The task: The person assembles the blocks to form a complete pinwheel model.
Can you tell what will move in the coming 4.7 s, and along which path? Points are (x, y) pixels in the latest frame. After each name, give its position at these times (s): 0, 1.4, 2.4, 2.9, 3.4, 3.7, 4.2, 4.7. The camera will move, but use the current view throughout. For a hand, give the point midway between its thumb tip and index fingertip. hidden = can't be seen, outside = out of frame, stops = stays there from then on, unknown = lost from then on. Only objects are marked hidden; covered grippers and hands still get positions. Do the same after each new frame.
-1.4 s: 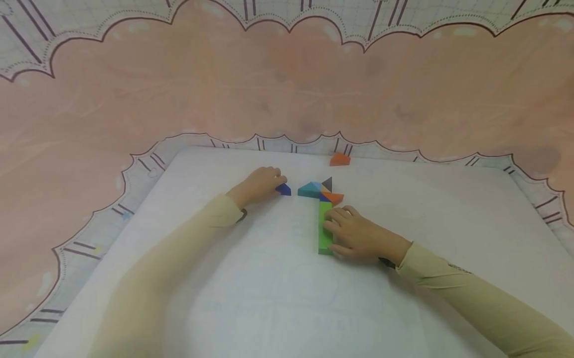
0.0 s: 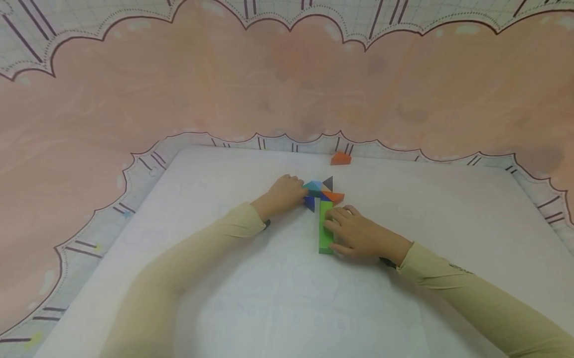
orange triangular block: (341, 158) (341, 158) (339, 160) (339, 161) (312, 165) (293, 171) (283, 182) (290, 199)
left hand: (297, 198) (310, 191) unknown

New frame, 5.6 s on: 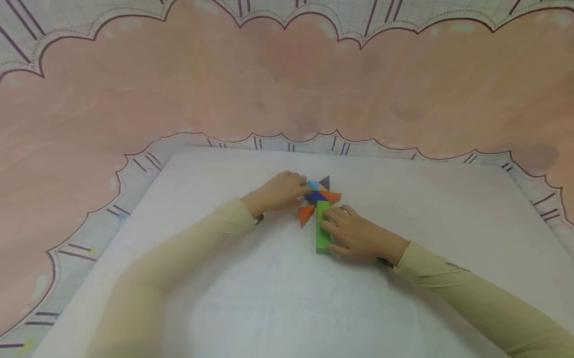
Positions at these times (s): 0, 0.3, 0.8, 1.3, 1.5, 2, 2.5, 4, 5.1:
dark blue triangular block: (312, 197) (313, 198) (313, 198) (294, 200) (293, 200) hidden hidden (300, 198) (306, 197)
orange triangular block: (305, 215) (305, 215) (305, 215) (305, 215) (305, 215) (309, 215) (313, 207) stops
left hand: (300, 199) (310, 197) (308, 196) (290, 196) (291, 199) (304, 210) (305, 200) (290, 198) (297, 198)

